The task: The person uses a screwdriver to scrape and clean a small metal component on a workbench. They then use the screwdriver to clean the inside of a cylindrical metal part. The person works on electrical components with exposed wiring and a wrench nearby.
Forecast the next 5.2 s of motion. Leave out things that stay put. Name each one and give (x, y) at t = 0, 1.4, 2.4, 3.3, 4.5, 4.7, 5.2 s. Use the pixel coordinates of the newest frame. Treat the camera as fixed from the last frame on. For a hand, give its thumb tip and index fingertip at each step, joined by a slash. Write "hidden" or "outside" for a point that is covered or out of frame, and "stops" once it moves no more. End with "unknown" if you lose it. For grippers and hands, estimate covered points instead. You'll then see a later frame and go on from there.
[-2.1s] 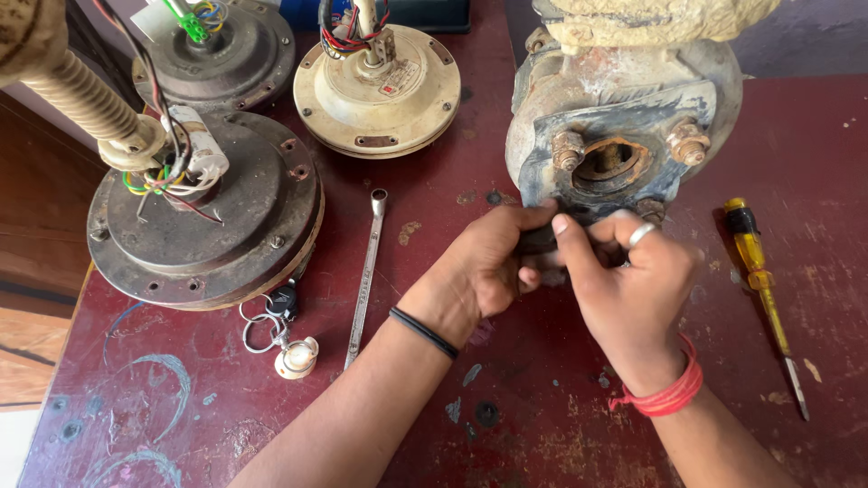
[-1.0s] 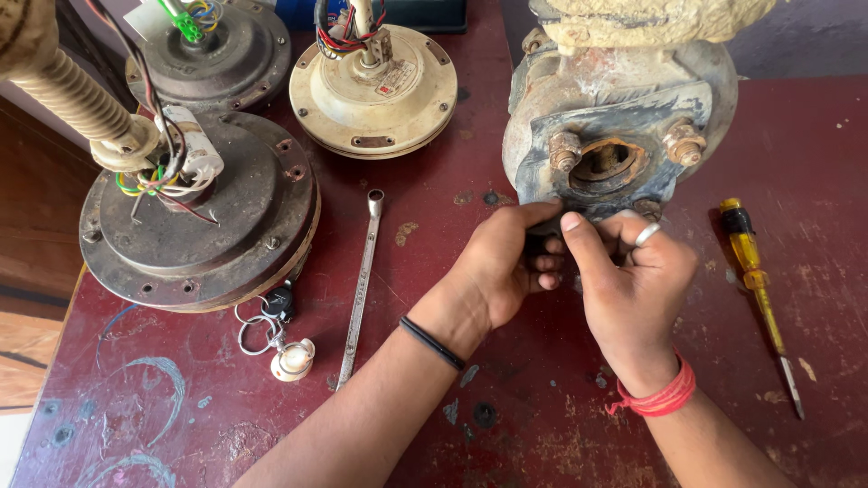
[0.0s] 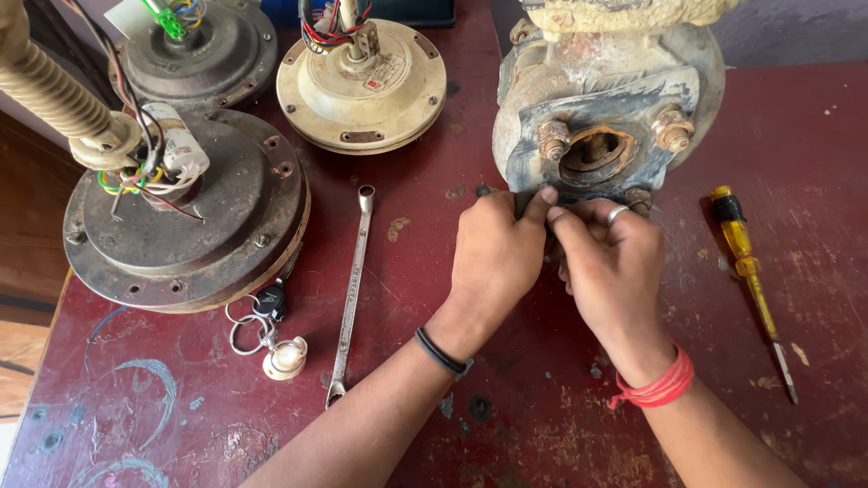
dark brown sandpaper strip: (530, 205) (545, 226) (523, 198) (555, 221) (532, 228) (544, 227) (510, 209)
left hand: (552, 187)/(536, 227) (543, 197)/(558, 215) (547, 207)/(541, 239) (535, 203)/(587, 229) (537, 200)/(549, 230) (547, 199)/(561, 232) (558, 205)/(546, 220)
right hand: (559, 215)/(552, 227) (567, 205)/(586, 258) (497, 344)/(558, 379) (552, 249)/(545, 273) (557, 219)/(546, 242) (565, 209)/(565, 247) (544, 231)/(571, 284)

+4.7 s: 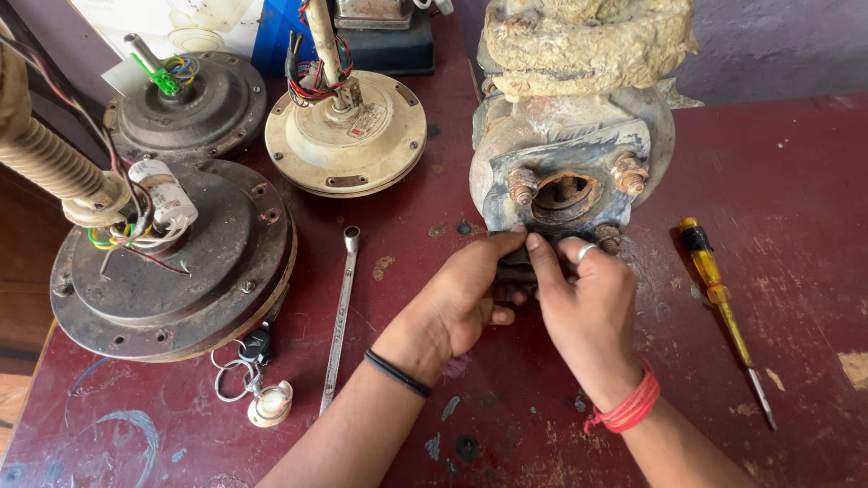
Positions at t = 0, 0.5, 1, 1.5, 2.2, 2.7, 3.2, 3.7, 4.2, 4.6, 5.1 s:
yellow screwdriver with black tape: (726, 313) (726, 313) (726, 313) (726, 313) (717, 306) (777, 204) (780, 222) (637, 269) (650, 250) (641, 262) (628, 278)
dark brown sandpaper strip: (515, 258) (482, 243) (500, 238) (502, 242) (516, 329) (505, 339) stops
left hand: (519, 229)/(534, 261) (529, 235)/(520, 249) (518, 237)/(524, 252) (526, 226)/(534, 251) (525, 298)/(490, 309) (463, 224)/(456, 196) (499, 242)/(474, 196) (498, 233)/(477, 203) (512, 237)/(484, 203) (516, 232)/(486, 204) (519, 247)/(486, 200)
right hand: (534, 240)/(538, 275) (515, 262)/(544, 311) (508, 272)/(542, 317) (510, 273)/(537, 313) (677, 272)/(703, 227) (822, 159)/(786, 185) (806, 168)/(767, 209) (575, 226)/(580, 242) (589, 225)/(617, 228) (564, 246)/(573, 241) (553, 243)/(570, 246)

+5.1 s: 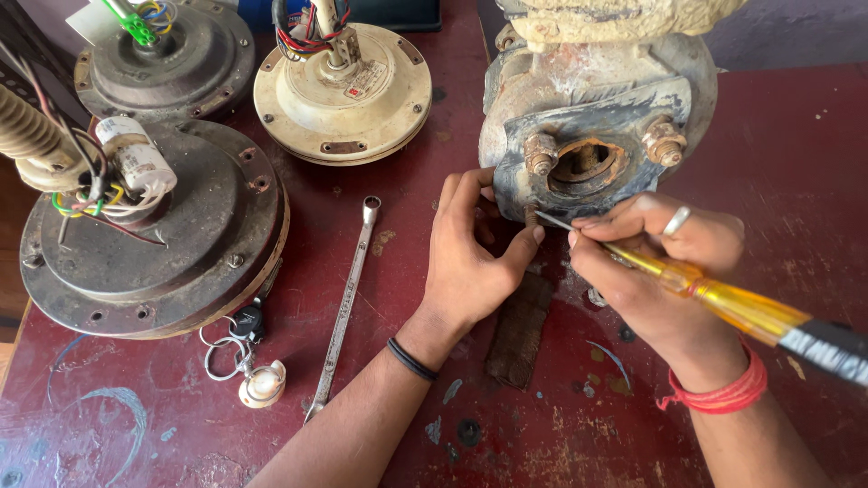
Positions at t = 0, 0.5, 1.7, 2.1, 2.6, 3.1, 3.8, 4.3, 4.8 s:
yellow screwdriver with black tape: (667, 274) (651, 289) (643, 298) (628, 308) (626, 304) (637, 302) (626, 305) (641, 309) (620, 311)
right hand: (579, 230)/(598, 234) (567, 239)/(593, 246) (558, 236)/(578, 243) (550, 244)/(567, 242) (559, 247)/(575, 245) (553, 242)/(572, 245) stops

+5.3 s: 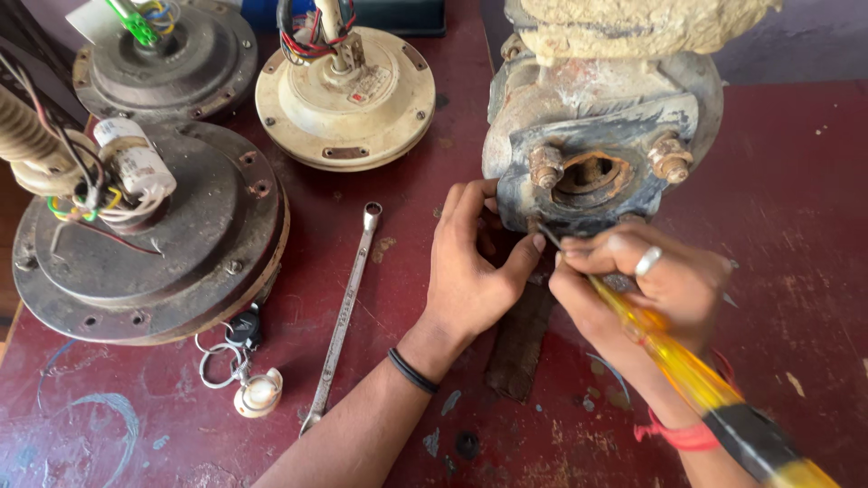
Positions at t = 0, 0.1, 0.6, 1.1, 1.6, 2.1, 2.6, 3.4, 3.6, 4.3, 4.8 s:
yellow screwdriver with black tape: (637, 320) (637, 321) (639, 314) (652, 309) (652, 305) (642, 307) (695, 300) (689, 299) (684, 291) (693, 293) (702, 293)
left hand: (541, 240)/(510, 190) (541, 241)/(510, 192) (531, 238)/(507, 188) (532, 234)/(509, 187) (543, 236)/(515, 190) (519, 212)/(504, 187) (548, 165)/(520, 164) (542, 187)/(521, 187) (545, 189)/(528, 190) (553, 186)/(538, 186) (552, 189)/(529, 200)
right hand: (559, 252)/(578, 256) (559, 248)/(576, 251) (557, 249)/(568, 247) (573, 246)/(597, 254) (564, 247)/(575, 240) (563, 238)/(586, 239) (598, 199)/(617, 205) (591, 218)/(614, 214) (595, 219)/(613, 218) (598, 215)/(612, 220) (603, 221)/(617, 227)

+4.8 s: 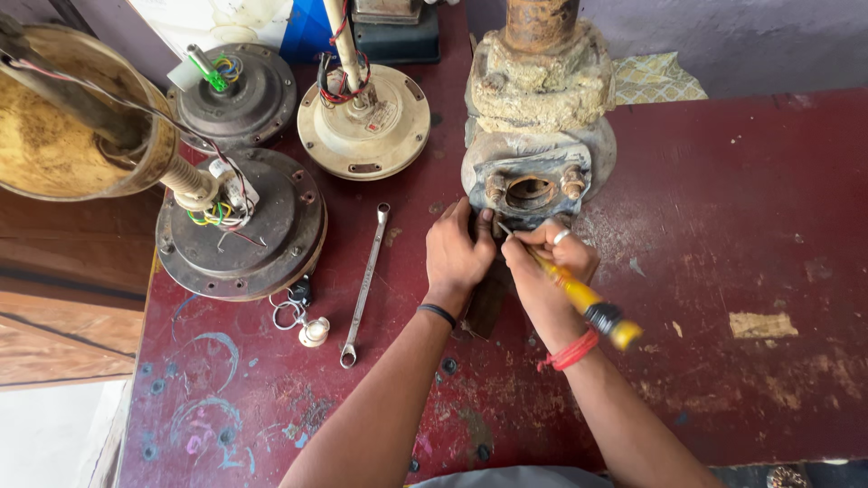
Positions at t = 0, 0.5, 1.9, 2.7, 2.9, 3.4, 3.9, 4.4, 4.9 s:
yellow screwdriver with black tape: (559, 275) (552, 289) (554, 270) (531, 288) (526, 287) (551, 294) (551, 296) (556, 274) (554, 277)
right hand: (511, 233)/(517, 237) (508, 241)/(515, 241) (500, 244)/(504, 249) (493, 233)/(505, 238) (491, 242)/(500, 245) (505, 255)/(514, 261) (510, 247)/(521, 254) (509, 233)/(516, 239) (506, 232)/(512, 237)

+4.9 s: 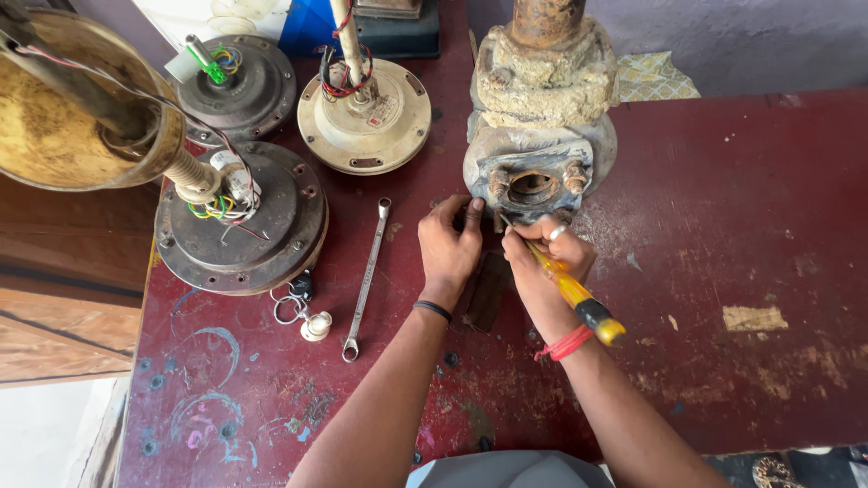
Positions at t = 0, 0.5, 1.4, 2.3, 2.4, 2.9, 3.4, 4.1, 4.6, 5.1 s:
yellow screwdriver with black tape: (553, 270) (546, 300) (632, 279) stops
dark brown sandpaper strip: (487, 293) (487, 293) (495, 294) (506, 219) (510, 218) (511, 218) (514, 216) (495, 219) (495, 223) (508, 222)
left hand: (479, 198)/(472, 201) (479, 198)/(471, 199) (501, 274)/(486, 257) (483, 222)/(501, 221) (484, 219)/(513, 231) (506, 217)/(511, 243) (499, 212)/(509, 229) (493, 211)/(506, 218) (488, 223)/(500, 222) (500, 210)/(512, 242)
right hand: (506, 225)/(512, 230) (499, 248)/(508, 249) (598, 295)/(603, 289) (528, 291)/(528, 290) (526, 296)/(525, 298) (515, 296)/(522, 302) (511, 306)/(516, 310) (511, 301)/(517, 309) (515, 303)/(524, 311) (514, 298)/(519, 305)

